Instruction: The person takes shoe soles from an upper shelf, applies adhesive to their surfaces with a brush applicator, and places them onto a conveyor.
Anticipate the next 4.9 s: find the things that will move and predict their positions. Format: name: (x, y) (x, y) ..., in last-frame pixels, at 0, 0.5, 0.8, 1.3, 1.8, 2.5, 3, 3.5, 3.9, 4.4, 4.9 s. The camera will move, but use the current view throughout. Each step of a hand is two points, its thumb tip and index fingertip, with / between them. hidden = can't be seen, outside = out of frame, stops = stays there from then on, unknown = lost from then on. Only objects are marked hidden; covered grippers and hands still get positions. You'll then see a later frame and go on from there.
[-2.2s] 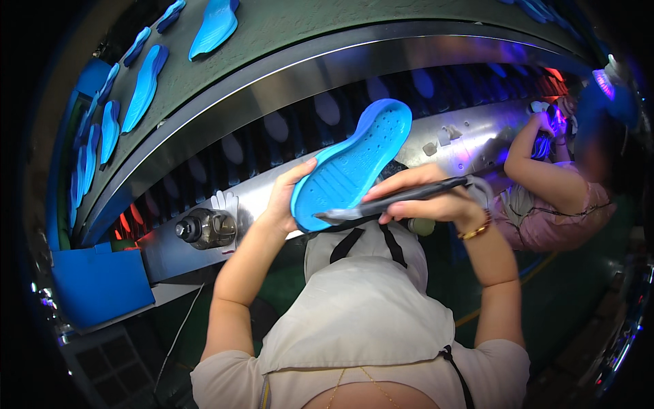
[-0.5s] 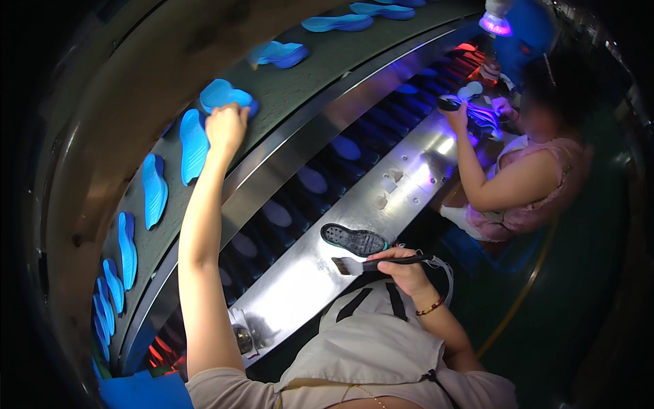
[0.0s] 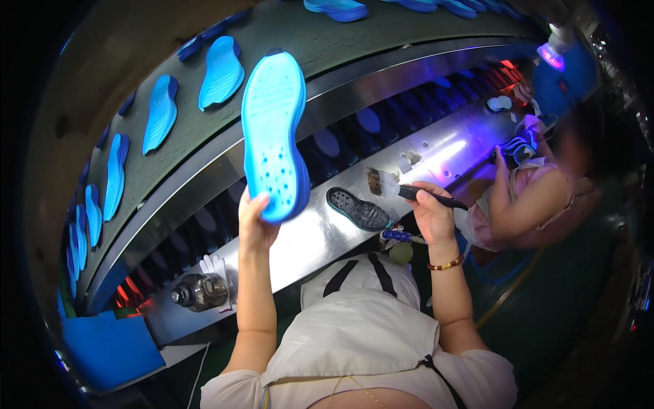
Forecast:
black-handled glue brush: (414, 192) (358, 188) (330, 207) (337, 201) (358, 240) (362, 232) (365, 240) (400, 259) (387, 225) (367, 213) (361, 236)
blue shoe sole: (274, 138) (324, 231) (317, 223) (313, 231) (285, 212) (260, 197) (335, 186) (340, 237) (330, 226) (317, 225) (308, 218)
left hand: (261, 197)/(270, 170) (273, 221)/(342, 210) (276, 215)/(318, 197) (261, 218)/(321, 202) (232, 217)/(301, 189) (207, 207)/(264, 164) (284, 215)/(316, 200) (312, 231)/(335, 233) (272, 217)/(301, 222) (266, 204)/(319, 187) (252, 206)/(304, 177)
right hand: (420, 196)/(414, 185) (360, 188)/(352, 179) (315, 209)/(311, 199) (332, 212)/(324, 201) (349, 253)/(338, 242) (362, 240)/(353, 226) (361, 263)/(348, 251) (391, 266)/(378, 264) (390, 242)/(379, 231) (355, 223)/(348, 213) (355, 248)/(346, 238)

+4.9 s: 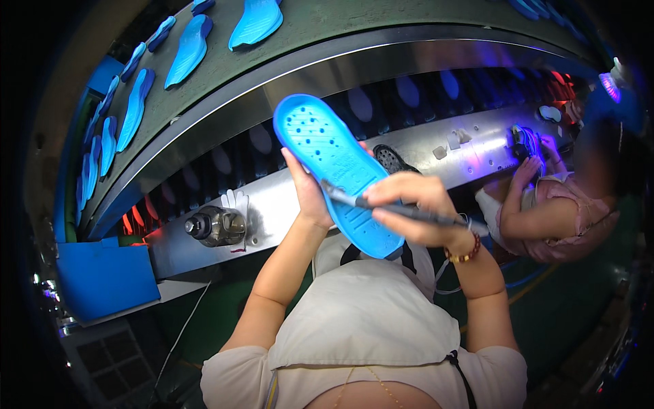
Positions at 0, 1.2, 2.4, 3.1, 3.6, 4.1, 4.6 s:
black-handled glue brush: (393, 208) (414, 189) (440, 200) (434, 180) (465, 182) (472, 195) (492, 169)
blue shoe sole: (339, 174) (341, 108) (383, 180) (377, 158) outside stops
blue shoe sole: hidden hidden hidden outside outside outside (394, 68)
left hand: (280, 149)/(344, 129) (300, 126)/(336, 110) (367, 164)/(376, 166) (352, 145)/(373, 149) (336, 5)/(369, 10) (409, 6)/outside (370, 124)/(379, 102)
right hand: (384, 219)/(378, 206) (406, 212)/(398, 197) (436, 207)/(424, 200) (417, 170)/(416, 159) (471, 184)/(466, 172) (474, 198)/(474, 188) (497, 175)/(493, 162)

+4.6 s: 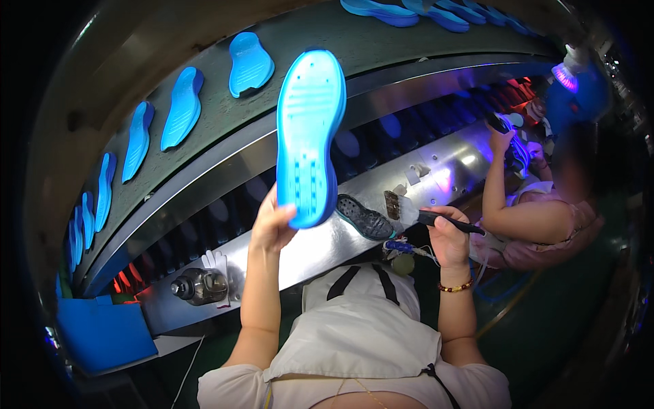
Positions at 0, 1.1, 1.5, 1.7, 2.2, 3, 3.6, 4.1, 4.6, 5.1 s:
black-handled glue brush: (431, 217) (354, 248) (350, 214) (357, 244) (361, 257) (360, 256) (384, 261) (382, 249) (360, 258) (366, 263)
blue shoe sole: (309, 138) (307, 231) (309, 220) (289, 210) (259, 196) (316, 174) (335, 240) (318, 236) (304, 223) (286, 217)
left hand: (289, 203)/(303, 173) (257, 215)/(315, 204) (249, 210)/(304, 189) (236, 209)/(301, 183) (206, 207)/(265, 164) (275, 213)/(302, 193) (307, 229)/(332, 231) (266, 213)/(296, 217) (252, 204)/(308, 184) (225, 201)/(284, 172)
right hand: (438, 221)/(432, 208) (344, 256)/(337, 247) (339, 235)/(332, 224) (347, 255)/(337, 243) (358, 265)/(349, 254) (353, 268)/(344, 257) (376, 271)/(363, 265) (380, 260)/(368, 249) (344, 259)/(338, 250) (354, 266)/(345, 256)

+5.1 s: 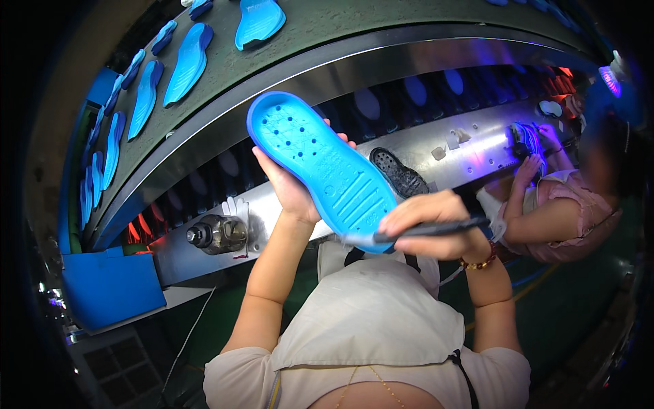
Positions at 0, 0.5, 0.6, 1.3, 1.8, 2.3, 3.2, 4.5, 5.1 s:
black-handled glue brush: (414, 232) (409, 190) (403, 191) (417, 183) (437, 218) (448, 191) (445, 146) (477, 203) (479, 170)
blue shoe sole: (325, 169) (322, 114) (344, 110) (352, 102) (400, 177) (380, 189) (379, 165) (314, 0) (314, 0)
blue shoe sole: hidden hidden hidden hidden hidden hidden hidden outside (400, 48)
left hand: (255, 146)/(329, 118) (259, 128)/(324, 99) (291, 141)/(348, 112) (303, 117)/(340, 103) (378, 150)/(393, 163) (370, 166)/(375, 173) (359, 155)/(379, 160) outside (367, 87)/(357, 70)
right hand: (401, 233)/(393, 221) (411, 201)/(402, 183) (402, 204)/(395, 185) (409, 202)/(403, 188) (430, 227)/(416, 220) (445, 206)/(431, 196) (439, 145)/(437, 140) (486, 205)/(479, 195) (483, 173)/(480, 161)

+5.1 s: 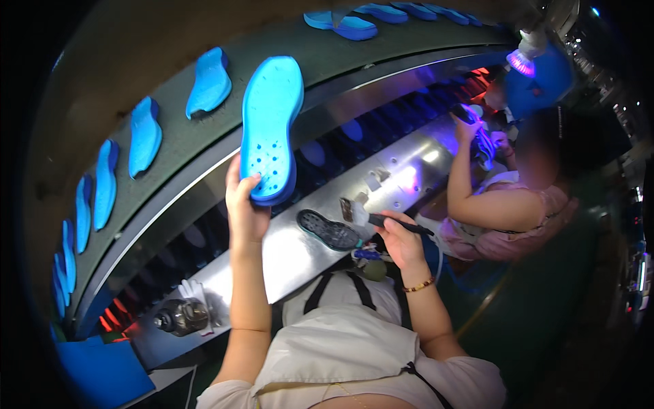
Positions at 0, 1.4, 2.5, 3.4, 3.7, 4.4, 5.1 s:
black-handled glue brush: (384, 221) (314, 226) (333, 263) (338, 281) (347, 272) (324, 233) (341, 253)
blue shoe sole: (271, 130) (287, 255) (222, 221) (314, 255) (303, 255) (284, 244) (255, 240)
left hand: (245, 183)/(238, 164) (243, 237)/(304, 232) (173, 238)/(225, 190) (279, 250)/(305, 249) (264, 245)/(290, 248) (234, 225)/(284, 205) (196, 235)/(248, 195)
right hand: (389, 223)/(383, 213) (307, 234)/(302, 221) (332, 276)/(320, 265) (340, 291)/(328, 290) (346, 282)/(333, 277) (314, 239)/(309, 232) (337, 271)/(327, 262)

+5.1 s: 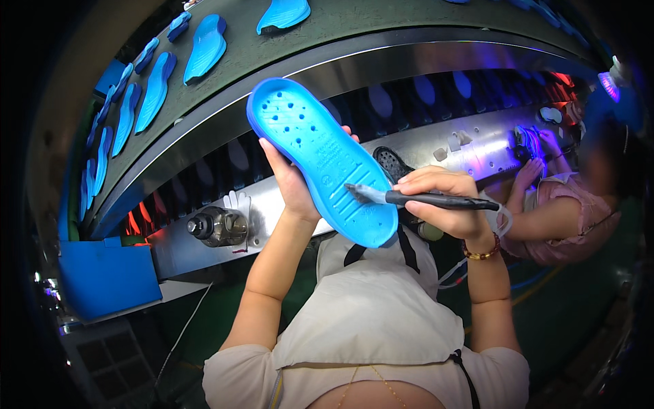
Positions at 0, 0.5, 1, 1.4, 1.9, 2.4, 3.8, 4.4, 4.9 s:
black-handled glue brush: (419, 198) (408, 192) (421, 178) (418, 239) (428, 221) (442, 183) (423, 140) (449, 193) (490, 177)
blue shoe sole: (323, 162) (347, 115) (349, 105) (372, 106) (400, 188) (378, 178) (382, 159) (397, 151) outside
left hand: (256, 141)/(327, 113) (305, 152)/(356, 122) (303, 132)/(335, 111) (320, 121)/(357, 112) (382, 165)/(390, 182) (352, 156)/(359, 167) (361, 150)/(374, 155) (362, 143)/(380, 151) (361, 1)/(393, 1)
right hand: (408, 217)/(402, 204) (415, 198)/(407, 177) (414, 187)/(412, 169) (406, 252)/(396, 244) (428, 228)/(415, 224) (439, 196)/(428, 183) (422, 122)/(417, 136) (452, 184)/(443, 191) (501, 176)/(491, 168)

